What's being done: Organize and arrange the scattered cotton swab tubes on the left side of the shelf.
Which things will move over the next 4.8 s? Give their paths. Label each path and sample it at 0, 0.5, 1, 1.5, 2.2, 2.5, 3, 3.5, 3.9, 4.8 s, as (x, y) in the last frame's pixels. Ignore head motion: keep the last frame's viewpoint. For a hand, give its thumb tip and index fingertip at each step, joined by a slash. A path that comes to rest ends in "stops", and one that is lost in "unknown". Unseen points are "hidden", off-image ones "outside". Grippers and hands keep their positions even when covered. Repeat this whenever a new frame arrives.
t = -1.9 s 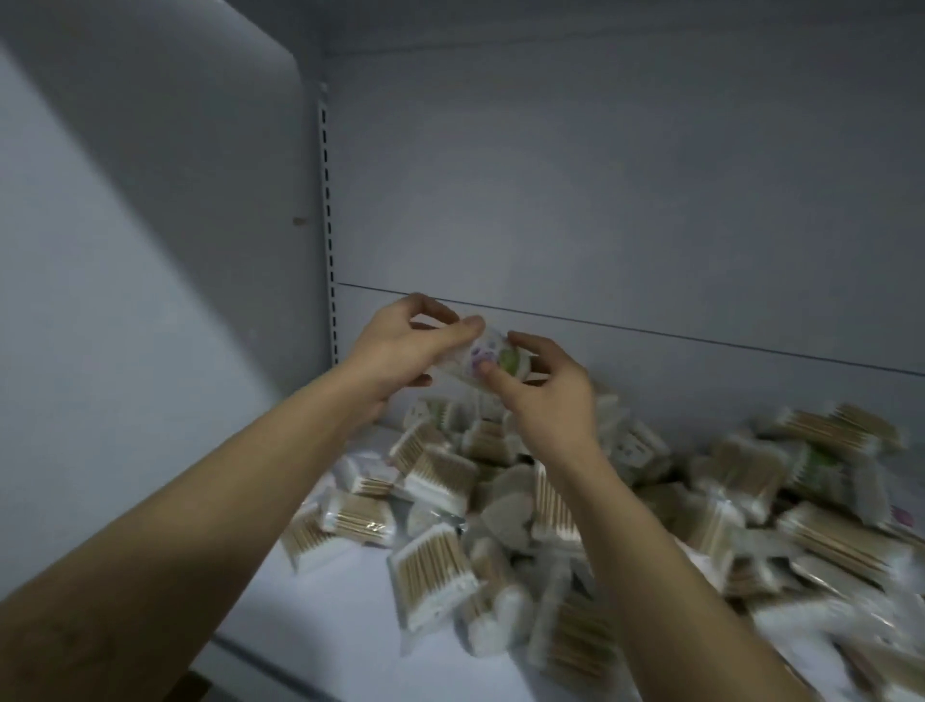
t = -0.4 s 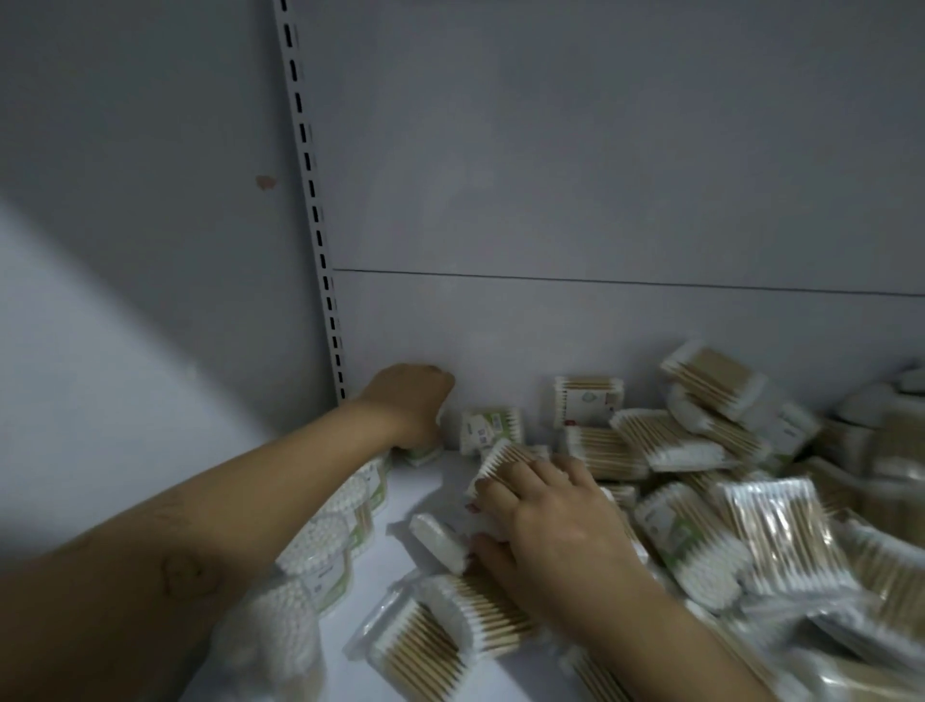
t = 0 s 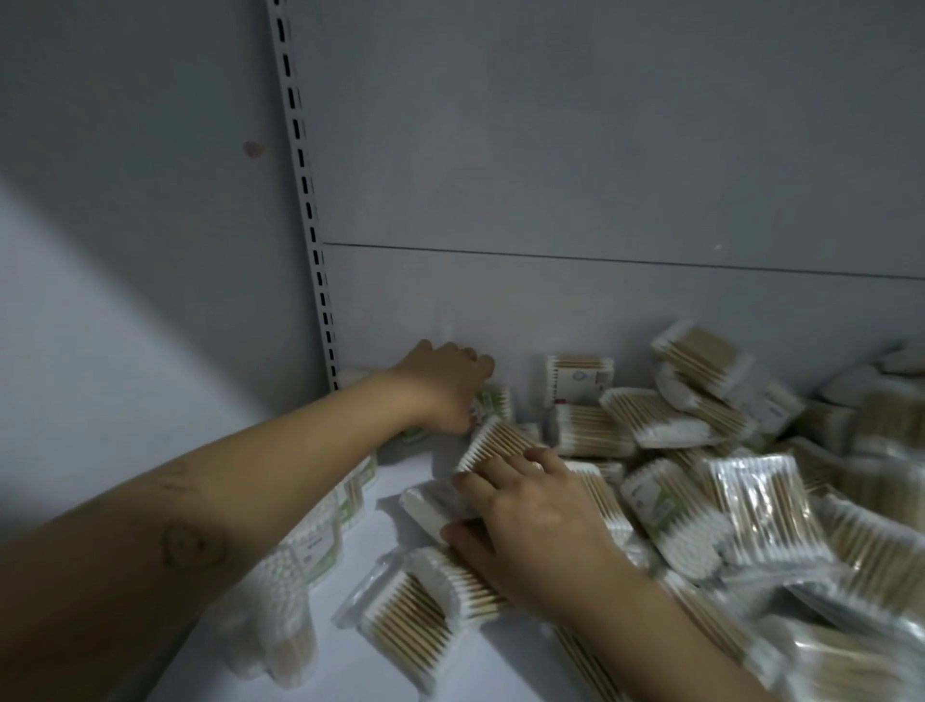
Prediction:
heart-shaped cotton swab tube: (491, 404) (494, 403) (519, 347) (474, 336) (410, 424) (410, 426) (401, 449) (410, 436) (416, 425) (416, 425)
flat clear packet of cotton swabs: (409, 625) (409, 625) (409, 625) (409, 625) (409, 625) (409, 625) (409, 625) (409, 625) (402, 616) (680, 371)
flat clear packet of cotton swabs: (460, 585) (460, 585) (460, 585) (460, 585) (460, 585) (460, 585) (460, 585) (460, 585) (430, 568) (716, 370)
left hand: (474, 413)/(487, 369) (477, 416)/(488, 381) (521, 345)/(518, 311) (451, 295)/(449, 312) (419, 427)/(427, 385) (422, 434)/(426, 373) (434, 426)/(452, 374) (414, 477)/(453, 447) (383, 496)/(437, 434) (527, 506)/(494, 417)
right hand: (444, 524)/(460, 487) (457, 536)/(478, 515) (512, 415)/(540, 388) (471, 360)/(499, 311) (483, 493)/(498, 473) (494, 487)/(510, 472) (496, 473)/(515, 461) (440, 688)/(426, 471) (411, 700)/(403, 547) (680, 400)/(681, 348)

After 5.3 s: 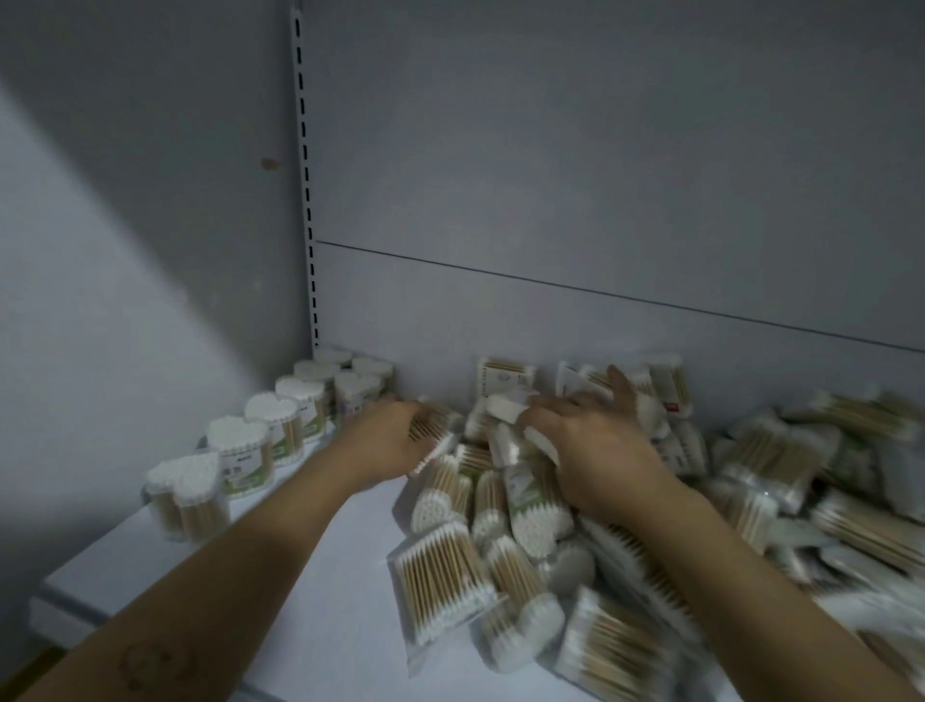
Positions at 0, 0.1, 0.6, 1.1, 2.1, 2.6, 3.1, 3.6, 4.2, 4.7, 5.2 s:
heart-shaped cotton swab tube: (438, 496) (438, 496) (438, 496) (438, 496) (414, 522) (391, 481) (335, 403) (312, 414) (333, 417) (337, 420) hidden
flat clear packet of cotton swabs: (442, 582) (442, 582) (442, 582) (374, 632) (490, 622) stops
flat clear packet of cotton swabs: (432, 430) (435, 423) (430, 434) (418, 438) (418, 438) (418, 438) (418, 438) (418, 438) (418, 438) (418, 438) (400, 436)
left hand: (436, 436)/(427, 415) (449, 417)/(439, 398) (434, 443)/(441, 407) (378, 490)/(418, 459) (434, 472)/(432, 430) (384, 464)/(389, 434) (343, 325)/(332, 344) (326, 429)/(347, 364) (338, 433)/(345, 384) (328, 416)/(348, 386) (345, 410)/(368, 389)
right hand: (549, 444)/(511, 397) (546, 472)/(506, 405) (514, 472)/(506, 404) outside/(363, 550) (571, 465)/(594, 380) (404, 497)/(412, 427) (337, 401)/(349, 387) (375, 401)/(396, 361) (401, 405)/(424, 382) (399, 422)/(422, 395) (374, 463)/(410, 417)

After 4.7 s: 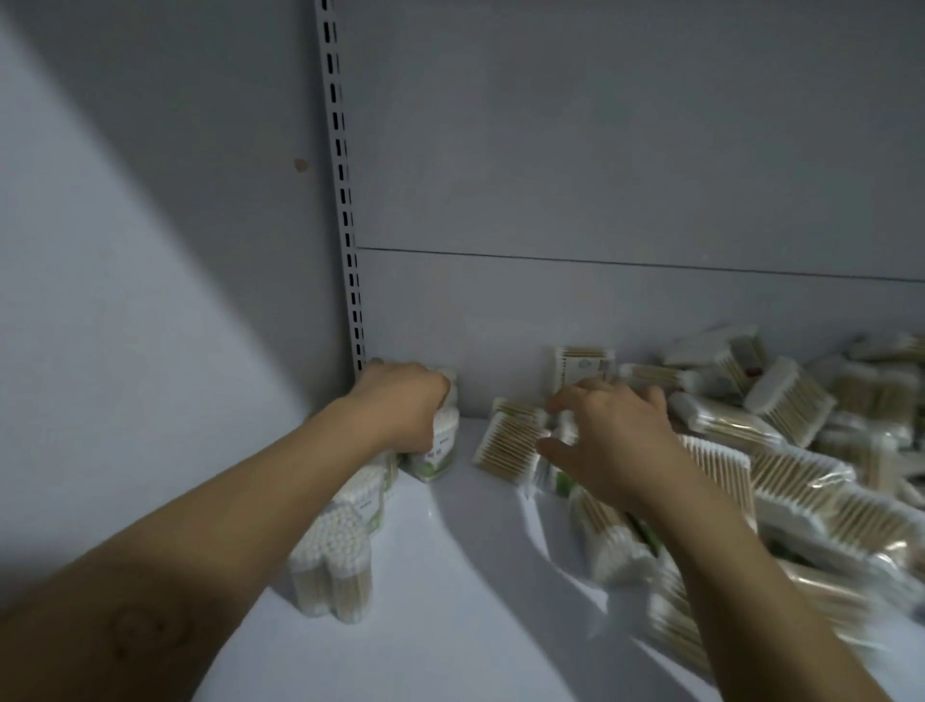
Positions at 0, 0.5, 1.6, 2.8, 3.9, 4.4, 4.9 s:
heart-shaped cotton swab tube: hidden hidden hidden (465, 436) (416, 435) (424, 459) (424, 459)
heart-shaped cotton swab tube: (610, 536) (610, 536) (610, 536) (610, 536) (610, 536) (613, 547) (588, 518)
left hand: (424, 437)/(433, 401) (468, 429)/(481, 402) (514, 433)/(518, 407) (503, 420)/(486, 389) (472, 458)/(457, 413) (621, 567)/(622, 512) (601, 522)/(571, 501)
right hand: (532, 431)/(540, 398) (485, 477)/(505, 422) (630, 398)/(623, 355) (495, 479)/(503, 418) (604, 477)/(576, 437) (663, 516)/(638, 505) (648, 549)/(629, 509)

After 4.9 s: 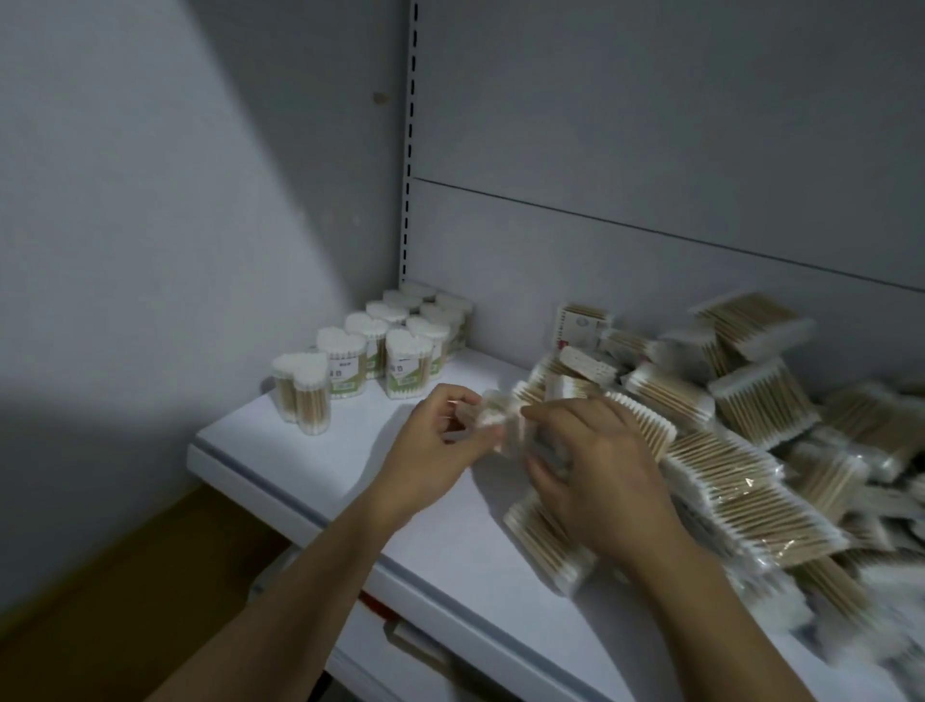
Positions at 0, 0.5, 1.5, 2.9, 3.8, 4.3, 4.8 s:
heart-shaped cotton swab tube: (496, 423) (454, 396) (388, 369) stops
heart-shaped cotton swab tube: hidden hidden hidden (559, 507) (455, 506) (372, 435) (402, 446)
left hand: (501, 426)/(486, 405) (414, 395)/(398, 369) (397, 451)/(374, 380) (558, 508)/(536, 479) (421, 412)/(447, 446) (382, 442)/(347, 396) (281, 373)/(276, 334)
right hand: (528, 458)/(524, 420) (425, 404)/(449, 364) (424, 371)/(403, 341) (635, 620)/(650, 528) (470, 544)/(473, 483) (407, 430)/(400, 392) (374, 453)/(416, 389)

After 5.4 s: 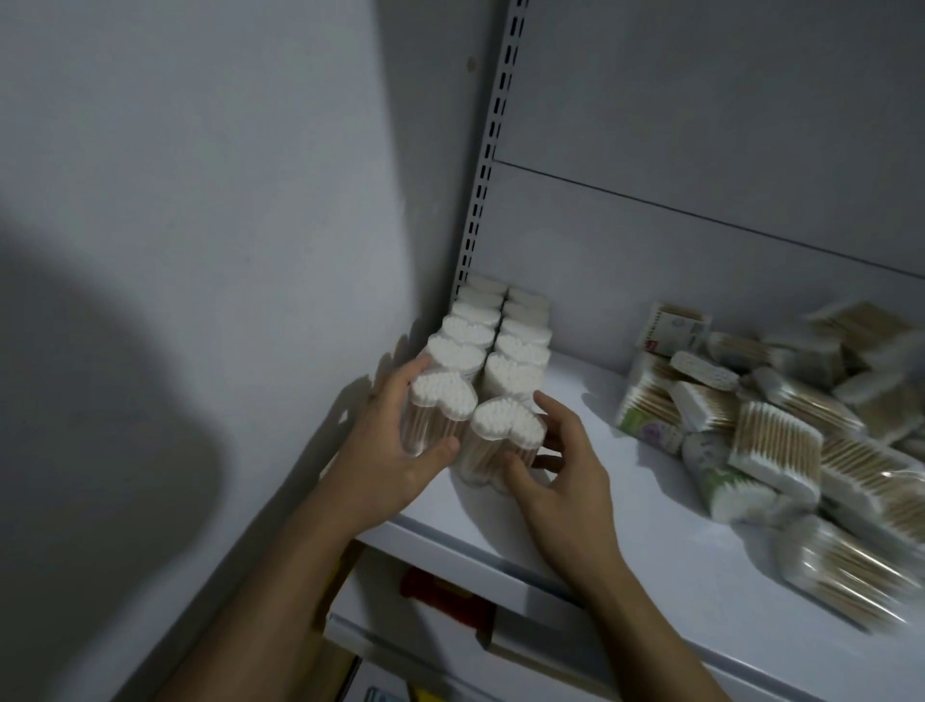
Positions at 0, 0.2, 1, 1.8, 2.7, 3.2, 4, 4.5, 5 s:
heart-shaped cotton swab tube: (727, 479) (727, 479) hidden (751, 475) (694, 327) (616, 318) (580, 327) (572, 330) (584, 322)
left hand: (455, 438)/(436, 353) (454, 433)/(431, 349) (690, 480)/(666, 426) (778, 470)/(737, 414) (677, 311)/(723, 284) (642, 294)/(664, 253) (586, 334)/(594, 309) (567, 327)/(574, 307) (650, 404)/(638, 370)
right hand: (500, 450)/(529, 393) (498, 452)/(527, 397) (696, 503)/(718, 449) (845, 551)/(839, 512) (771, 348)/(736, 311) (623, 322)/(642, 280) (609, 408)/(615, 368) (625, 371)/(630, 334) (695, 358)/(690, 347)

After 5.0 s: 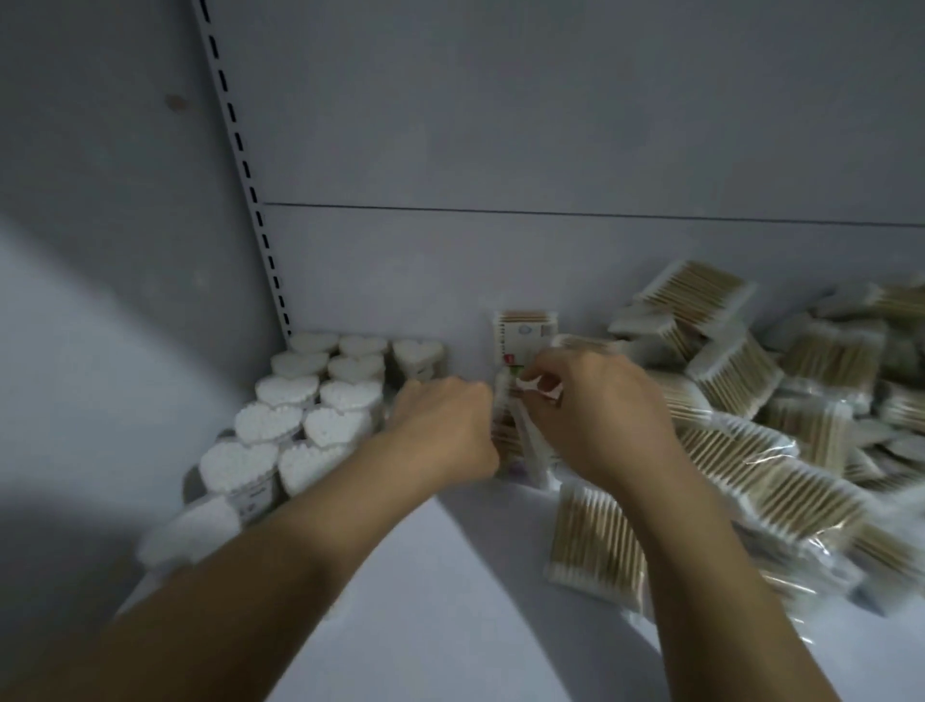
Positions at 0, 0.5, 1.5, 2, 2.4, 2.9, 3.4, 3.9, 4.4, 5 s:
heart-shaped cotton swab tube: (506, 439) (497, 448) (447, 389) (438, 393) (420, 389) (434, 392) (434, 392) (434, 392) (434, 392) hidden
swab packet with red and white label: (525, 337) (525, 337) (525, 337) (525, 337) (525, 337) (523, 337) (482, 343) (522, 342) (545, 394) (551, 412)
left hand: (504, 439)/(488, 398) (487, 450)/(494, 426) (459, 379)/(420, 316) (440, 399)/(434, 349) (429, 380)/(417, 353) (518, 350)/(517, 293) (473, 323)/(476, 308) (522, 300)/(540, 284) (499, 393)/(497, 351) (510, 390)/(542, 390)
right hand: (525, 380)/(522, 365) (505, 430)/(496, 399) (438, 432)/(448, 365) (471, 438)/(486, 370) (477, 448)/(487, 395) (510, 437)/(524, 389) (499, 424)/(513, 360) (542, 344)/(587, 263) (756, 335)/(813, 305) (569, 429)/(568, 375)

